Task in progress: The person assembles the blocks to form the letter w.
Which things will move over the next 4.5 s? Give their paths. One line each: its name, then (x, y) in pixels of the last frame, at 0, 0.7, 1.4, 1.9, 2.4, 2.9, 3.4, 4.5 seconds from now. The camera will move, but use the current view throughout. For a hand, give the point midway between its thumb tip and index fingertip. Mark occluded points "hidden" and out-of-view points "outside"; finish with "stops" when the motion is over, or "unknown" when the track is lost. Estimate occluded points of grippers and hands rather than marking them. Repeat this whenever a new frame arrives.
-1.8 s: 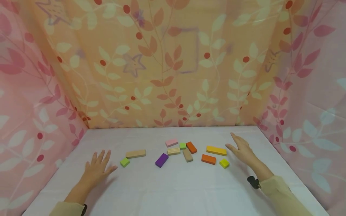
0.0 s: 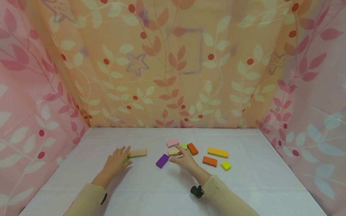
long plain wooden block: (138, 154) (138, 154) (139, 153) (140, 154) (143, 157) (145, 164) (146, 167) (146, 167)
purple block: (162, 161) (162, 161) (162, 161) (162, 161) (162, 161) (162, 160) (161, 159) (154, 152)
left hand: (129, 156) (132, 155) (135, 155) (137, 156) (139, 162) (143, 168) stops
right hand: (171, 153) (162, 158) (162, 159) (162, 159) (162, 159) (162, 160) (160, 163) (154, 151)

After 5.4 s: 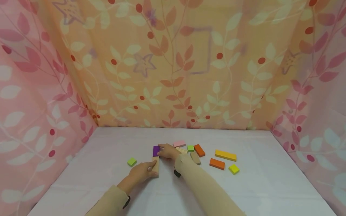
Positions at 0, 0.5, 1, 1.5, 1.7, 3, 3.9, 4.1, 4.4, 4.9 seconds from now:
small green square block: (132, 162) (132, 162) (132, 162) (132, 162) (132, 162) (141, 157) (164, 171) (165, 176) (165, 179) (162, 181)
left hand: (155, 169) (156, 169) (155, 169) (153, 176) (151, 180) (139, 179) (155, 158) stops
right hand: (156, 150) (156, 150) (156, 150) (156, 148) (147, 149) (141, 158) (164, 173) (166, 179) (164, 181) (162, 181)

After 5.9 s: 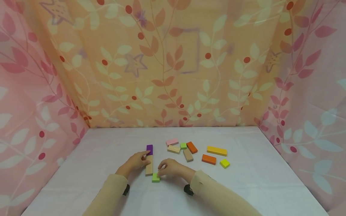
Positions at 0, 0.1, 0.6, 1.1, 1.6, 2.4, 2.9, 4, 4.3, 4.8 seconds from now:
striped light wooden block: (174, 149) (174, 149) (174, 149) (174, 149) (174, 149) (174, 150) (171, 157) (166, 167) stops
right hand: (157, 174) (159, 170) (172, 151) (175, 151) (176, 151) (176, 153) (173, 155) (165, 165) stops

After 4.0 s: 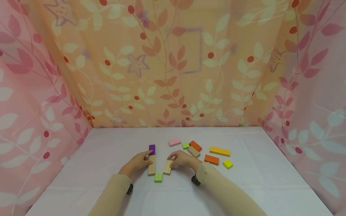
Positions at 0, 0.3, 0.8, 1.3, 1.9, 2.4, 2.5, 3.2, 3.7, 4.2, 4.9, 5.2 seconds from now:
pink block: (175, 142) (175, 142) (175, 142) (175, 142) (175, 142) (174, 143) (174, 142) (177, 138) (181, 140) (178, 146) (173, 153) (171, 154)
right hand: (168, 165) (167, 166) (167, 166) (173, 148) (177, 141) (177, 144) (177, 144) (180, 139) (182, 137) (179, 143) (173, 152) (171, 154)

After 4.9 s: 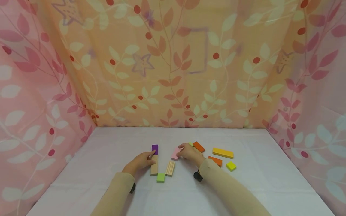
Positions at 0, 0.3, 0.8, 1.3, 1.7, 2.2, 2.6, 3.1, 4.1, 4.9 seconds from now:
small green square block: (191, 145) (191, 145) (191, 145) (191, 145) (191, 145) (191, 145) (190, 146) (189, 145) (184, 150) (182, 150)
left hand: (154, 157) (154, 157) (154, 157) (154, 157) (155, 157) (171, 162) stops
right hand: (176, 152) (174, 154) (173, 155) (174, 155) (182, 149) (192, 144) (190, 145) (188, 146) (186, 151) (183, 150)

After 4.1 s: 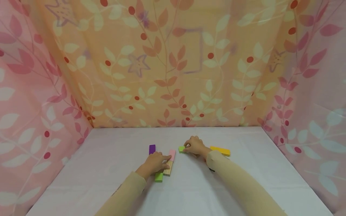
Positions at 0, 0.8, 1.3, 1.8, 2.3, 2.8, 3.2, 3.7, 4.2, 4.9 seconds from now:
short plain wooden block: (194, 152) (194, 152) (194, 152) (194, 152) (193, 153) (192, 154) (190, 156) (187, 158) stops
right hand: (183, 150) (180, 149) (192, 149) (194, 152) (193, 154) (192, 155) (189, 158) (186, 160) stops

